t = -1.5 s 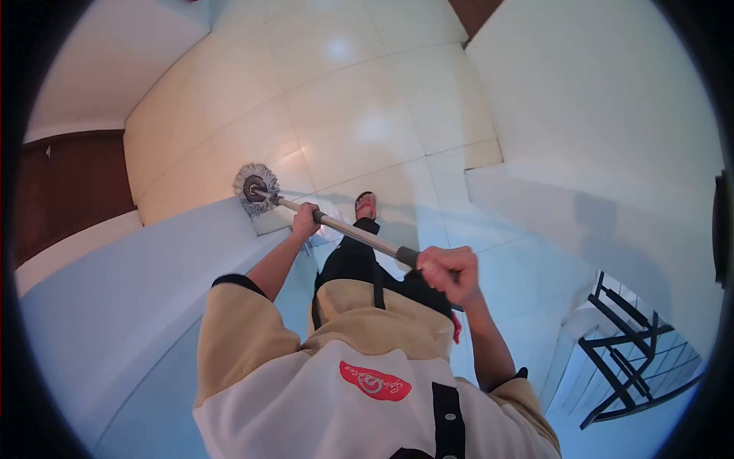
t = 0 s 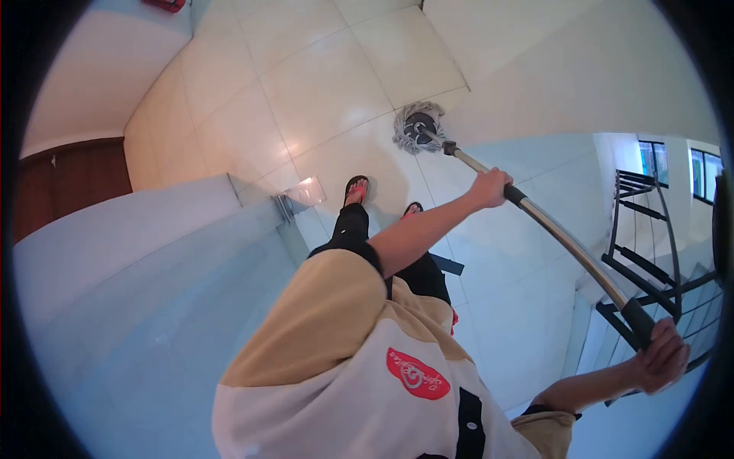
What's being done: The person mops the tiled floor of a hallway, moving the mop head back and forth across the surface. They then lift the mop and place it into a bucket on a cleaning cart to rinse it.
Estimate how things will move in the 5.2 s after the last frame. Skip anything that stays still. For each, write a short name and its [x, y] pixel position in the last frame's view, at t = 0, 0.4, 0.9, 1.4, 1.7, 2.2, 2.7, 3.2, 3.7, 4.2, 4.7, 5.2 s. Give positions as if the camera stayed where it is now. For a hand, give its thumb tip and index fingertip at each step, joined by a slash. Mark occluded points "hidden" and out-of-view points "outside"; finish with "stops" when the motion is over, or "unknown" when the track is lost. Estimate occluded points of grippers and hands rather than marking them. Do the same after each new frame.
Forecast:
spin mop with metal handle: [505, 189] [368, 210] [471, 135] [399, 39] [330, 93] [385, 50] [235, 87] [343, 65] [368, 77] [298, 170] [460, 155] [321, 72]
left hand: [503, 197]/[507, 189] [365, 208]/[362, 203] [466, 144]/[470, 137] [417, 58]/[417, 47] [362, 121]/[355, 111] [409, 69]/[407, 63] [259, 104]/[254, 95] [361, 84]/[362, 77] [401, 99]/[397, 90] [311, 174]/[310, 169] [463, 169]/[455, 156] [344, 77]/[337, 87]
right hand: [677, 358]/[661, 362] [509, 284]/[509, 295] [587, 327]/[570, 317] [513, 55]/[501, 78] [503, 13]/[514, 51] [520, 66]/[507, 95] [266, 30]/[272, 43] [463, 64]/[457, 82] [622, 55]/[610, 92] [388, 180]/[390, 193] [680, 357]/[672, 340] [489, 270]/[488, 270]

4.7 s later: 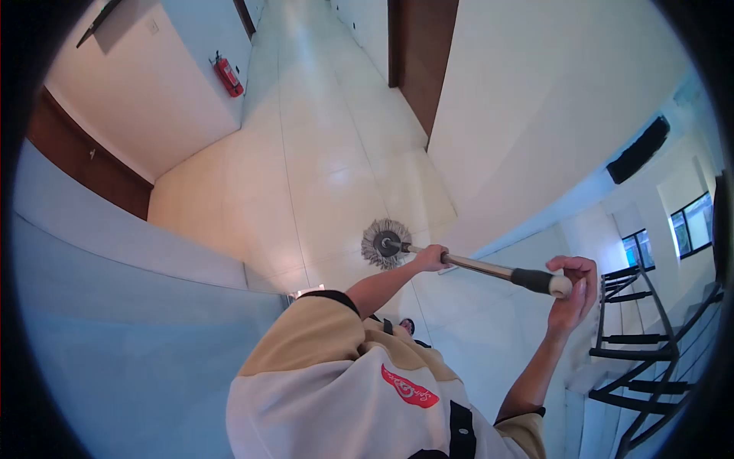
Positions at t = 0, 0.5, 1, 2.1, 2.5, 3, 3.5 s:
spin mop with metal handle: [447, 258] [361, 191] [361, 147] [427, 458] outside outside outside
left hand: [449, 268]/[444, 259] [375, 198]/[369, 204] [376, 161]/[370, 165] [418, 277]/[412, 276] [426, 229]/[420, 230] [422, 328]/[423, 325] [368, 449]/outside
right hand: [584, 271]/[573, 269] [469, 330]/[469, 331] [434, 384]/[437, 385] outside outside outside outside

